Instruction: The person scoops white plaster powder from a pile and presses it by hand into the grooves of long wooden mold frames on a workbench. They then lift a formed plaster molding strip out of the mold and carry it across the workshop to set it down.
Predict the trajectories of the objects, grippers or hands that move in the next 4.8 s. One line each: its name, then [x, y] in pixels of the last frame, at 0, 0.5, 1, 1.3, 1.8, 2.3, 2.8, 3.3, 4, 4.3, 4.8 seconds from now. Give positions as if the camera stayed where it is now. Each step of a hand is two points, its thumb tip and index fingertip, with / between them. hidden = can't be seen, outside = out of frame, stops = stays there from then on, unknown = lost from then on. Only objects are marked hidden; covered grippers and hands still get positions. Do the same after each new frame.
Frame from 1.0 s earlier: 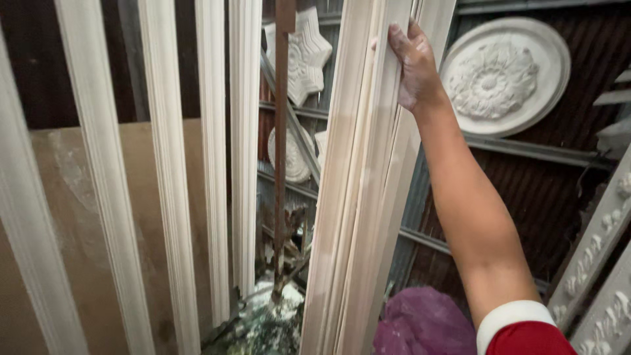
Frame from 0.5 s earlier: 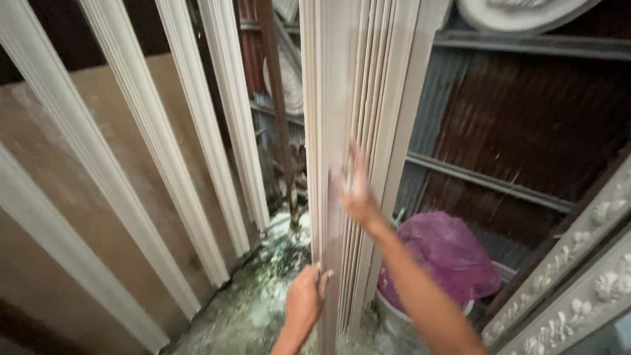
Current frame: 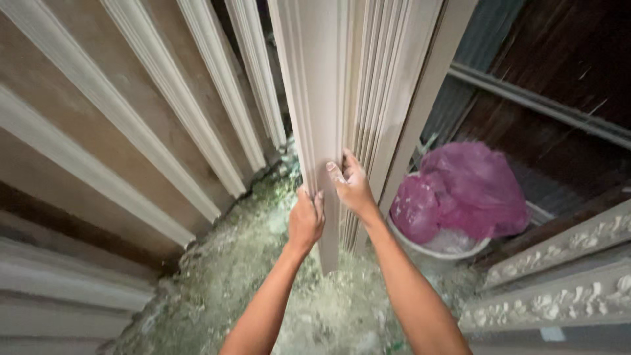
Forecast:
long white plaster molding strip: [319, 123] [345, 177] [345, 177] hidden hidden hidden hidden hidden hidden hidden hidden
left hand: [321, 194]/[311, 185] [330, 279]/[313, 258] outside outside unknown
right hand: [331, 168]/[335, 152] [373, 314]/[374, 307] outside outside unknown

